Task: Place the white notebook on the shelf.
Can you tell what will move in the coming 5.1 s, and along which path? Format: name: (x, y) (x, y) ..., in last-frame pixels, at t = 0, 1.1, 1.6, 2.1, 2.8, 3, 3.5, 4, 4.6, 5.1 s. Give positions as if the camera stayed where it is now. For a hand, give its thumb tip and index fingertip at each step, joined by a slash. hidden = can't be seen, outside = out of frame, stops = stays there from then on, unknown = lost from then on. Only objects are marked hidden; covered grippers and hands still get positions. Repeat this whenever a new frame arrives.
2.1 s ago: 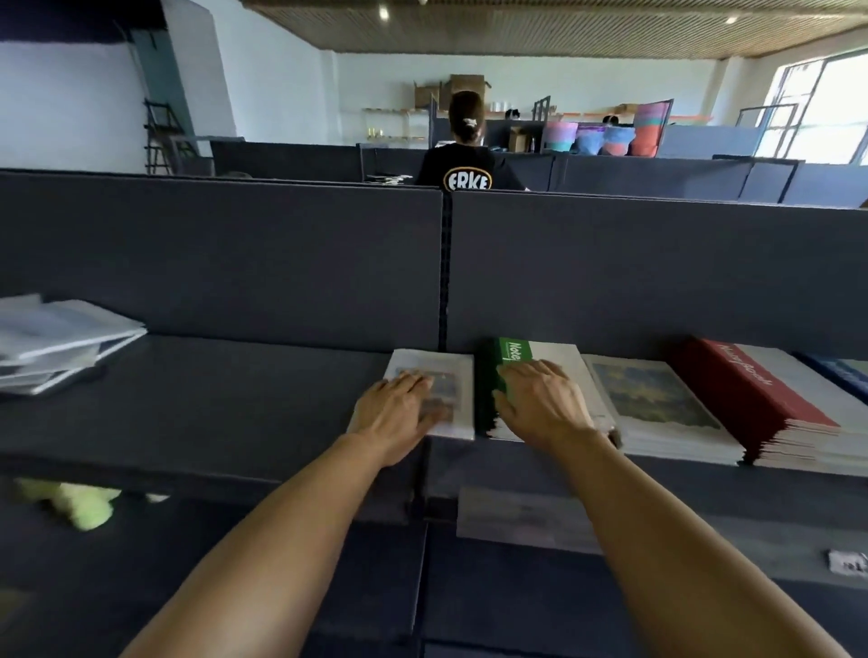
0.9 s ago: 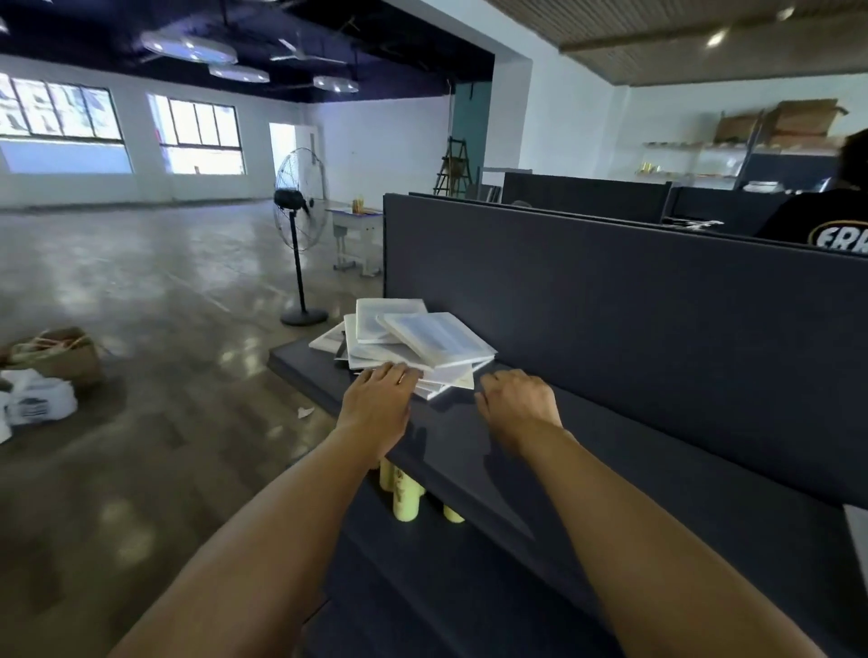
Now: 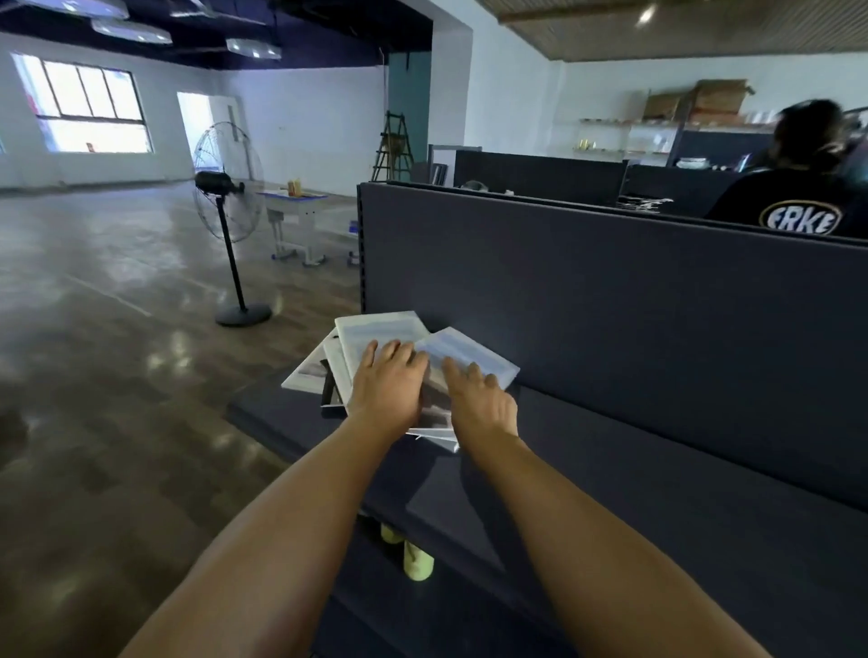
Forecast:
white notebook with blue picture: (464, 362) (832, 513) outside outside outside outside (813, 546) (810, 554) (816, 544) (814, 544)
left hand: (417, 373)/(423, 355) (859, 570)/outside outside outside outside outside (840, 609)/outside outside/(865, 594) outside outside
right hand: (471, 406)/(451, 354) outside outside outside outside outside outside outside outside outside

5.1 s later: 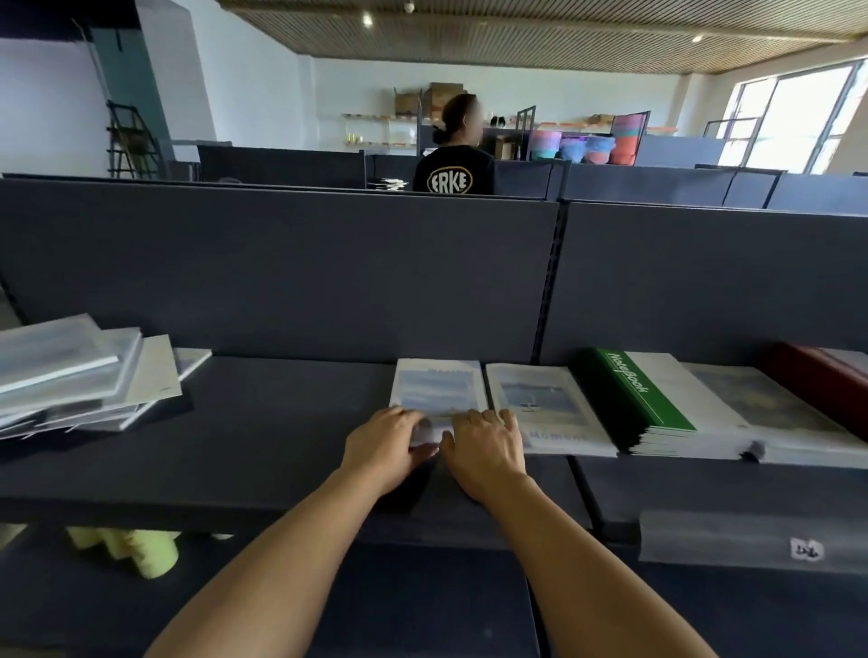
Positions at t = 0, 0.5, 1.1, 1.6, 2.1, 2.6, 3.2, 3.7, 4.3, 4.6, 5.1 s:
white notebook with blue picture: (50, 353) (50, 353) (50, 353) (54, 353) (62, 348) (134, 362) (308, 375) (441, 392) (444, 394) (444, 394) (459, 400)
left hand: (436, 438)/(428, 413) (256, 409)/(249, 397) (24, 367)/(19, 364) (27, 368)/(17, 364) (28, 367)/(9, 339) (32, 377)/(34, 342) (251, 391)/(262, 364) (399, 406)/(405, 376) (445, 435)/(428, 410) (438, 430)/(420, 403) (199, 390)/(194, 379)
right hand: (446, 429)/(458, 424) (364, 409)/(359, 406) (120, 364)/(133, 358) (67, 366)/(73, 356) (55, 365)/(98, 341) (117, 384)/(169, 365) (307, 389)/(334, 369) (455, 408)/(470, 389) (458, 407)/(475, 397) (453, 402)/(467, 393) (273, 391)/(269, 380)

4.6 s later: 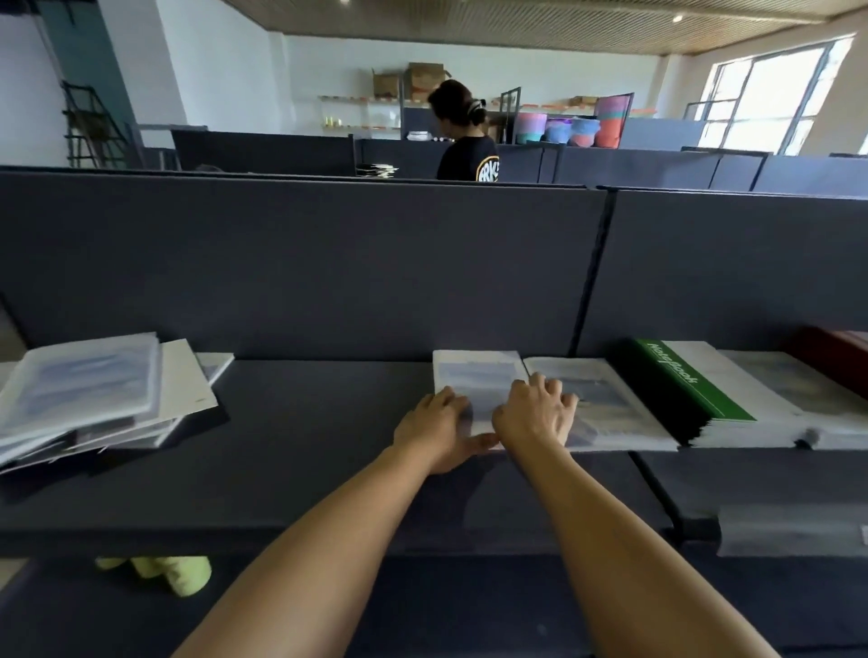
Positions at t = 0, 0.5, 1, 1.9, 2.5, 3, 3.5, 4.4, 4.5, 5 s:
white notebook with blue picture: (84, 384) (84, 384) (108, 376) (194, 370) (379, 369) (397, 380) (360, 395) stops
left hand: (496, 432)/(468, 403) (243, 401)/(233, 389) (33, 387)/(29, 382) (118, 409)/(87, 358) (339, 382)/(332, 355) (352, 388)/(347, 357) (316, 398)/(315, 371) (382, 398)/(389, 372) (406, 399)/(420, 374) (421, 372)/(426, 392)
right hand: (506, 402)/(516, 391) (320, 399)/(311, 386) (107, 391)/(147, 380) (209, 404)/(219, 351) (419, 407)/(422, 363) (424, 404)/(437, 374) (373, 418)/(392, 402) (419, 414)/(451, 391) (434, 445)/(467, 391) (456, 436)/(486, 396)

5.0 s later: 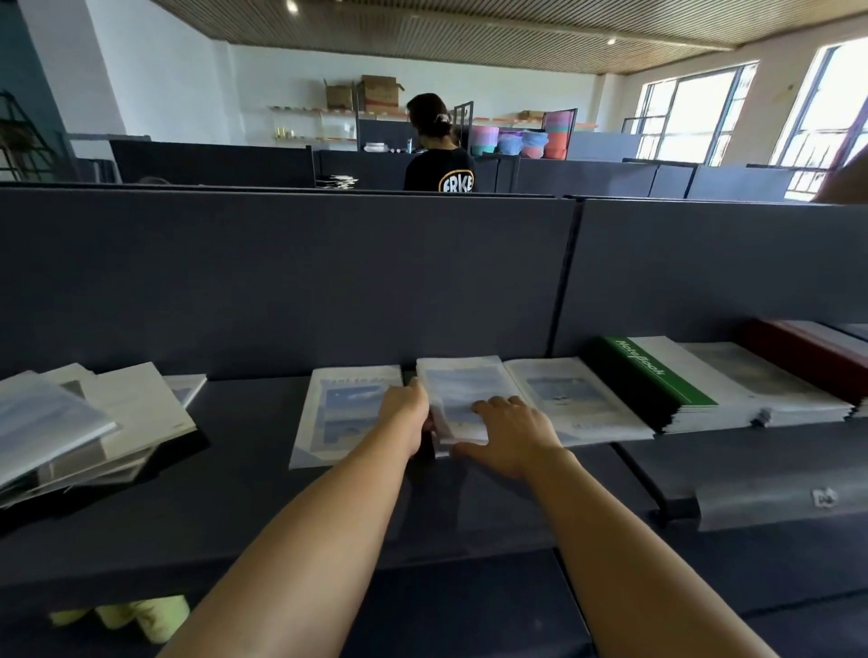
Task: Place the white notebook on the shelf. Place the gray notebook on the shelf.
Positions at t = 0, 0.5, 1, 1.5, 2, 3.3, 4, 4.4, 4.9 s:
white notebook with blue picture: (469, 396) (488, 354) (471, 401) (452, 402) stops
white notebook with blue picture: (38, 423) (38, 423) (38, 423) (38, 423) (27, 426) (212, 386) (361, 406) (356, 405) (365, 407)
left hand: (410, 381)/(415, 401) (463, 427)/(436, 411) (345, 419)/(326, 401) (301, 395)/(289, 381) (19, 439)/(3, 424) (110, 405)/(101, 373) (369, 454)/(352, 394) (355, 458)/(352, 408) (141, 406)/(147, 386)
right hand: (450, 442)/(474, 400) (516, 374)/(521, 378) (449, 441)/(472, 407) (379, 403)/(405, 392) (138, 431)/(161, 417) (245, 403)/(272, 374) (391, 419)/(404, 403) (383, 418)/(392, 397) (209, 406)/(226, 395)

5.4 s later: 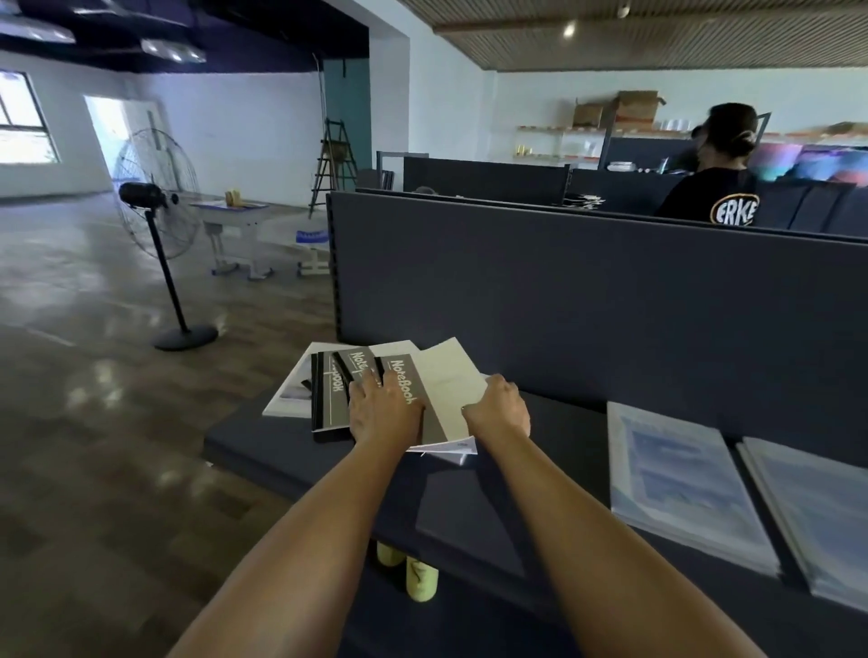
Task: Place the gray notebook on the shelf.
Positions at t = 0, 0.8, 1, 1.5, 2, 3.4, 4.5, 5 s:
gray and cream notebooks: (429, 393) (414, 393) (428, 384) (621, 440) outside (636, 448) (575, 396) (580, 412)
left hand: (417, 397)/(386, 370) (387, 387)/(370, 363) (399, 394)/(374, 362) (572, 429)/(547, 421) outside/(832, 516) (561, 440)/(551, 445) (506, 425)/(524, 397) (520, 437)/(512, 398)
right hand: (475, 410)/(492, 384) (446, 411)/(458, 396) (475, 409)/(472, 389) (690, 462)/(699, 461) outside (705, 472)/(708, 467) (606, 432)/(601, 416) (620, 445)/(621, 433)

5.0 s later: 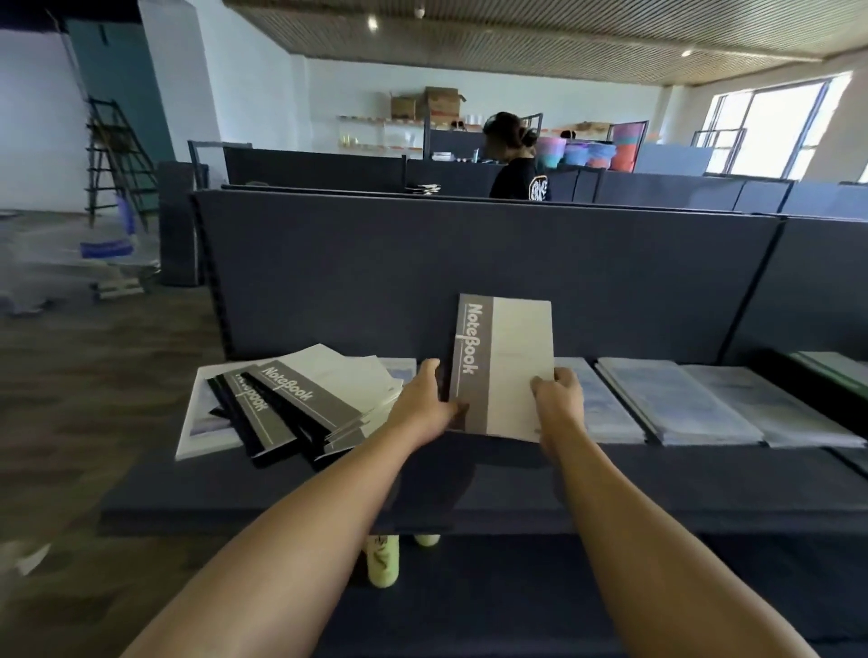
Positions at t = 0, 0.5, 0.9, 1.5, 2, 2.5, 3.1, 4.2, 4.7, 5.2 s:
gray and cream notebooks: (502, 366) (496, 371) (479, 380) (473, 386) (465, 378) (462, 399) (462, 399) (462, 399) (462, 399) hidden
gray and cream notebooks: (316, 389) (316, 389) (316, 389) (316, 389) (316, 389) (316, 389) (283, 404) (413, 368) (491, 343) (469, 375)
left hand: (462, 400)/(444, 370) (423, 419)/(418, 394) (406, 429)/(406, 405) (471, 433)/(456, 397) (458, 425)/(457, 407) (370, 380)/(373, 372) (240, 404)/(208, 378) (362, 362)/(362, 363) (447, 370)/(450, 343) (433, 383)/(421, 347)
right hand: (539, 383)/(537, 374) (539, 387)/(535, 376) (524, 393)/(520, 375) (512, 396)/(524, 382) (485, 400)/(483, 383) (428, 383)/(414, 376) (310, 408)/(338, 381) (462, 377)/(465, 385) (513, 390)/(511, 371) (511, 390)/(522, 367)

